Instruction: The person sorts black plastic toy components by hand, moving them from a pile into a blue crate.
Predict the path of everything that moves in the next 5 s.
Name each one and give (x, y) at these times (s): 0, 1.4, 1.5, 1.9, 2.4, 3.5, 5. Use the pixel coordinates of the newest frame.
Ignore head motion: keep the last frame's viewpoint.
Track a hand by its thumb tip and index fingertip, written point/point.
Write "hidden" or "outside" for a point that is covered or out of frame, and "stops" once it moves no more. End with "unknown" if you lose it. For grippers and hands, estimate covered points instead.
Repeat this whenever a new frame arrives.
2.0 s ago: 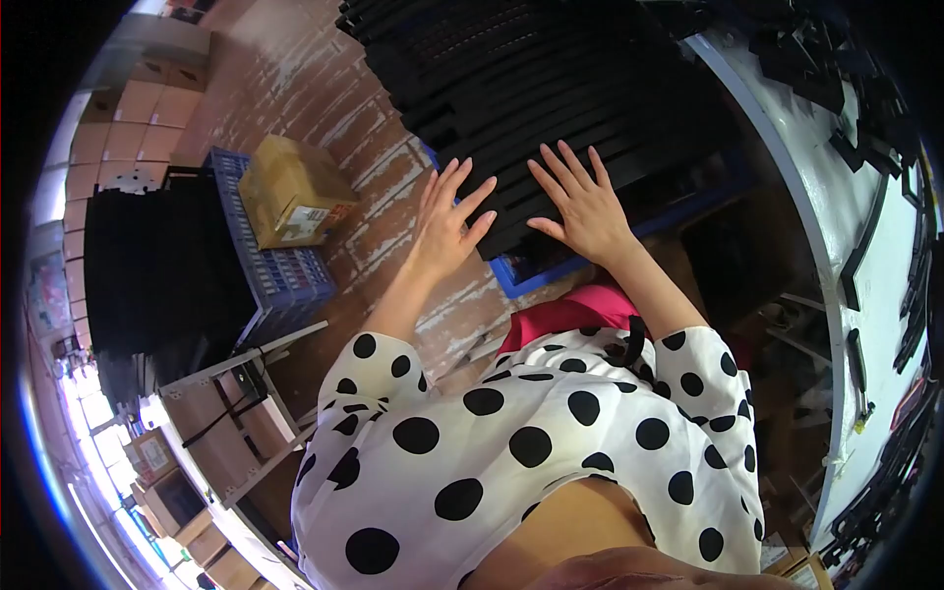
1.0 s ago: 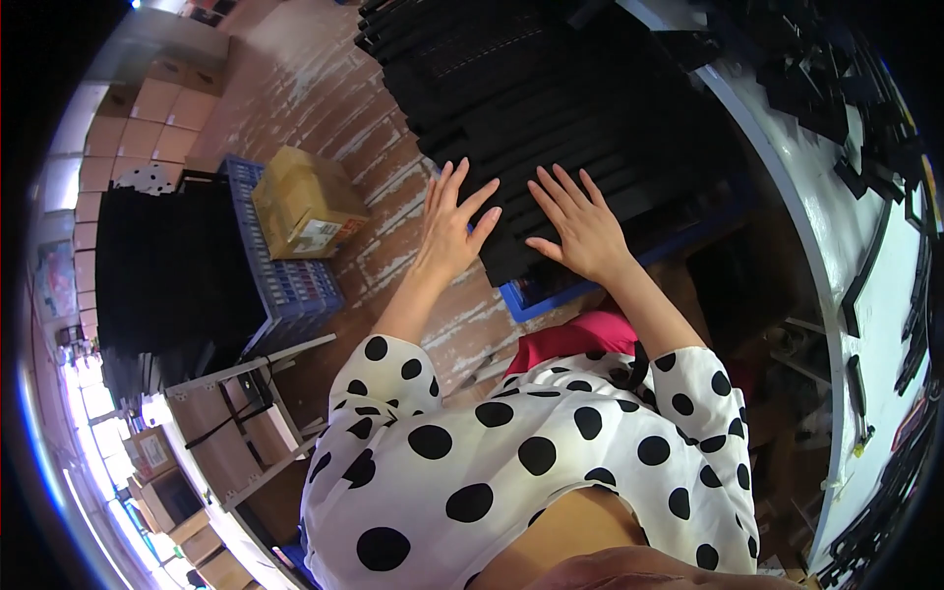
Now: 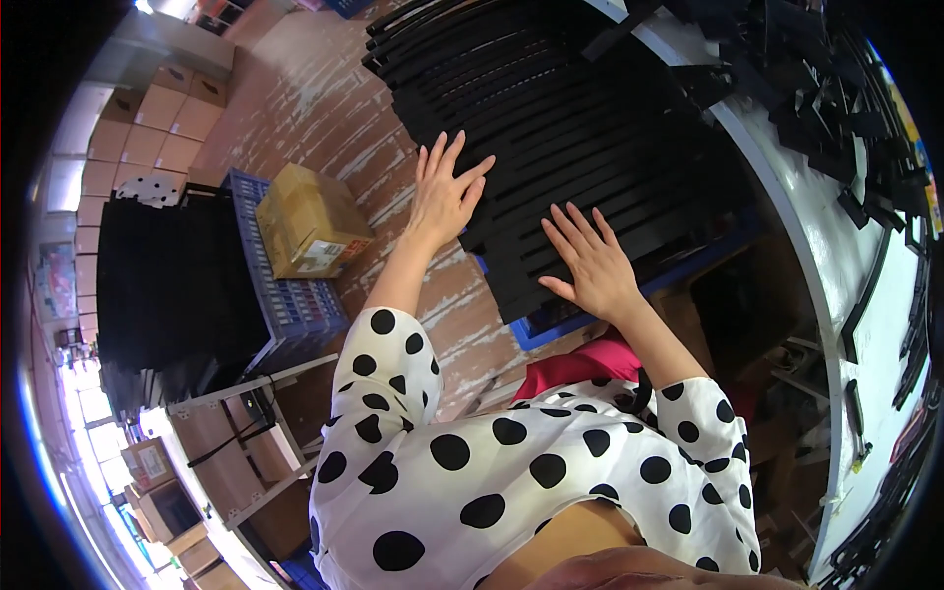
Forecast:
left hand: (482, 177)/(492, 158) (459, 169)/(466, 146) (459, 170)/(467, 147) (435, 153)/(446, 137) (422, 142)/(429, 123) (407, 112)/(410, 95) (404, 105)/(408, 89)

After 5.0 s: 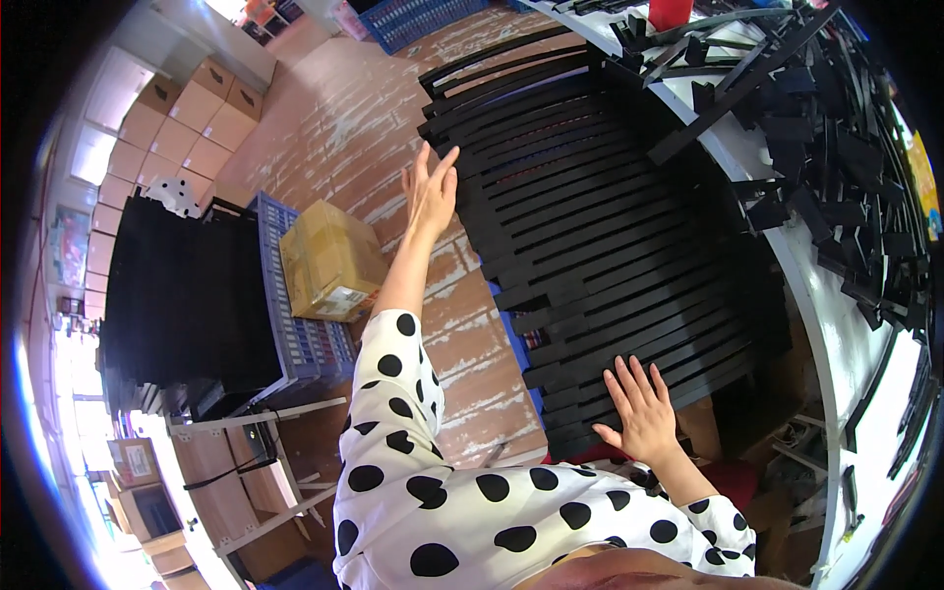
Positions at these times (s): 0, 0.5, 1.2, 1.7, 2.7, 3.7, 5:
left hand: (454, 170)/(459, 153) (455, 159)/(462, 150) (451, 140)/(455, 130) (441, 137)/(441, 124) unknown

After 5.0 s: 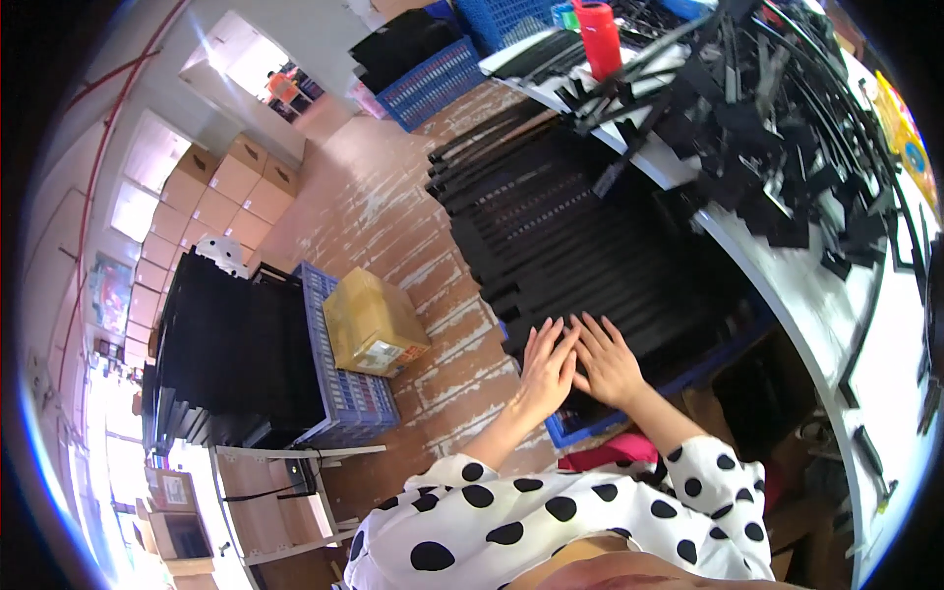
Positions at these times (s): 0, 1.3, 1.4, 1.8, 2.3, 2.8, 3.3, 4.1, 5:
bunch of long black plastic strips: (622, 311) (622, 311) (622, 311) (622, 311) (622, 311) (622, 311) (629, 353) (632, 359) (653, 355)
left hand: (572, 354)/(576, 326) (606, 365)/(623, 337) (617, 364)/(637, 336) (611, 337)/(629, 305) (612, 352)/(631, 316) (555, 296)/(554, 277) (557, 291)/(556, 271) (518, 333)/(530, 309) (521, 344)/(509, 319)
right hand: (569, 370)/(570, 328) (855, 490)/(881, 488) (856, 492)/(883, 493) (851, 489)/(879, 491) (852, 486)/(880, 489) (649, 415)/(652, 379) (579, 338)/(588, 300) (583, 334)/(595, 294) (762, 267)/(781, 253)

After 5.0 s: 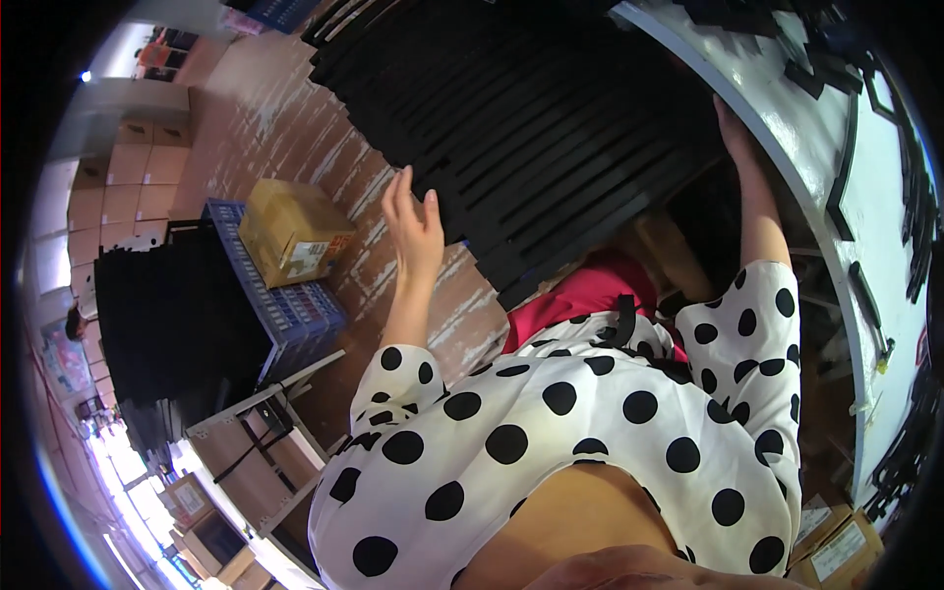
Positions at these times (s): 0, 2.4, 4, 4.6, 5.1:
bunch of long black plastic strips: (590, 183) (547, 185) (517, 196) (547, 194) (563, 180)
left hand: (429, 196)/(409, 172) (450, 253)/(421, 233) (415, 185)/(433, 179) (415, 177)/(432, 174) (398, 168)/(405, 163)
right hand: (706, 89)/(727, 79) (676, 84)/(652, 103) (717, 22)/(717, 3) (677, 61)/(676, 48) (656, 46)/(656, 34)

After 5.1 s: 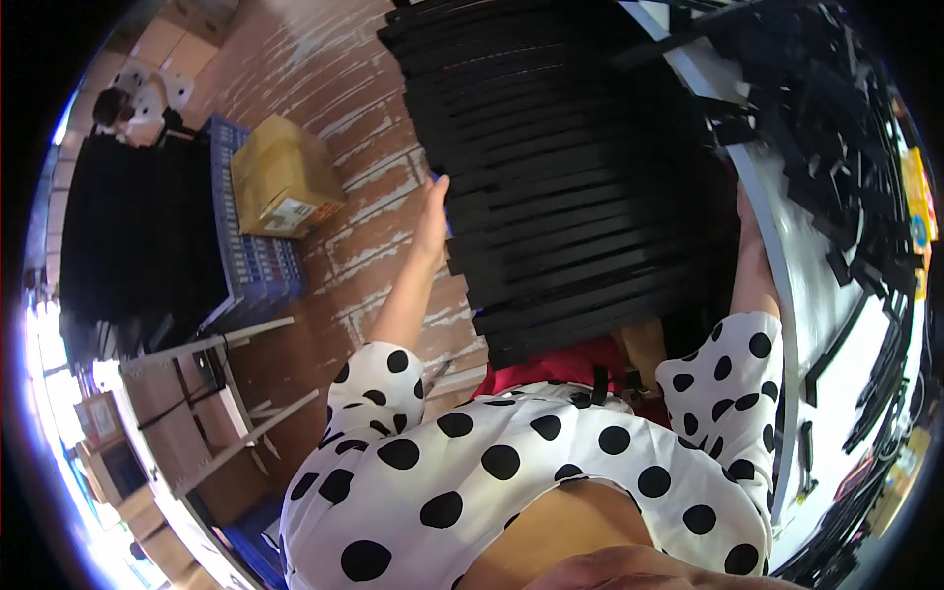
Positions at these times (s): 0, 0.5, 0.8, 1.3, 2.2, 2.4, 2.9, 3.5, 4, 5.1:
bunch of long black plastic strips: (605, 263) (586, 257) (585, 260) (576, 260) (584, 270) (591, 268) (574, 259) (574, 259) (574, 259) (595, 253)
left hand: (444, 175)/(446, 168) (424, 184)/(418, 181) (442, 177)/(427, 169) (451, 164)/(428, 156) (456, 150)/(432, 138) (448, 136)/(434, 131) (449, 126)/(436, 124) (439, 134)/(432, 138) (441, 124)/(424, 128) (460, 203)/(462, 196)
right hand: (719, 160)/(722, 147) (699, 135)/(705, 127) (713, 137)/(723, 133) (709, 142)/(720, 143) (694, 153)/(708, 164) (694, 154)/(707, 157) (585, 168)/(597, 124) (561, 172)/(585, 127) (594, 182)/(609, 144) (708, 145)/(710, 130)

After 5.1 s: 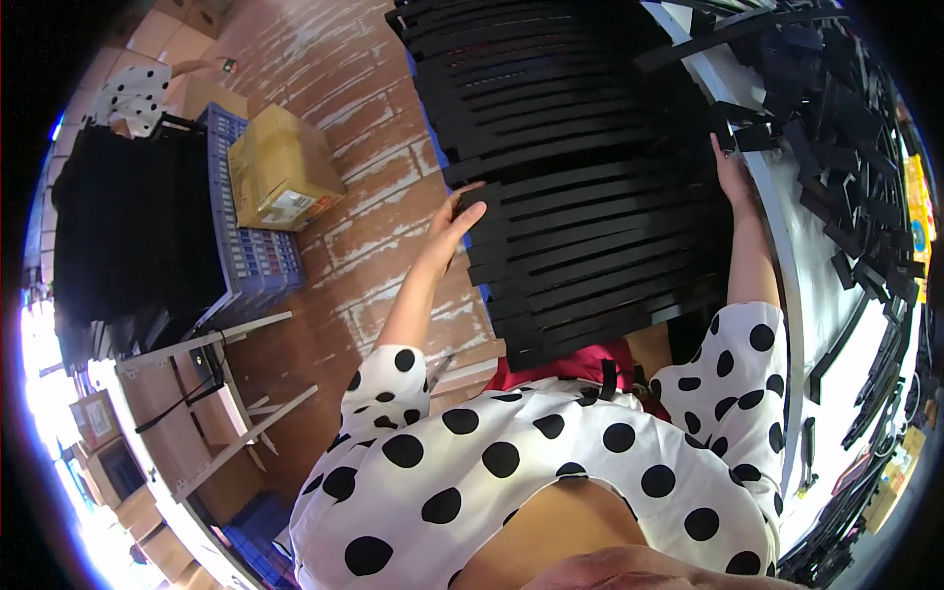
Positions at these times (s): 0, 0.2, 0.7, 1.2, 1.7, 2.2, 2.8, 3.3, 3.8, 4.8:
long black plastic strip: (583, 170) (577, 164) (578, 153) (574, 162) (572, 145) (575, 122) hidden hidden hidden hidden
left hand: (472, 199)/(473, 191) (474, 197)/(475, 197) (471, 188)/(458, 197) (465, 189)/(431, 181) (448, 149)/(441, 148) (460, 144)/(457, 153) (442, 163)/(430, 162) (434, 138)/(441, 152) (435, 102)/(422, 110) (407, 98)/(431, 111)
right hand: (714, 145)/(715, 130) (706, 139)/(712, 136) (706, 137)/(711, 138) (711, 152)/(723, 148) (714, 151)/(723, 150) (695, 149)/(722, 137) (712, 141)/(715, 138) (707, 132)/(716, 120) (777, 141)/(760, 119) (703, 118)/(695, 101)

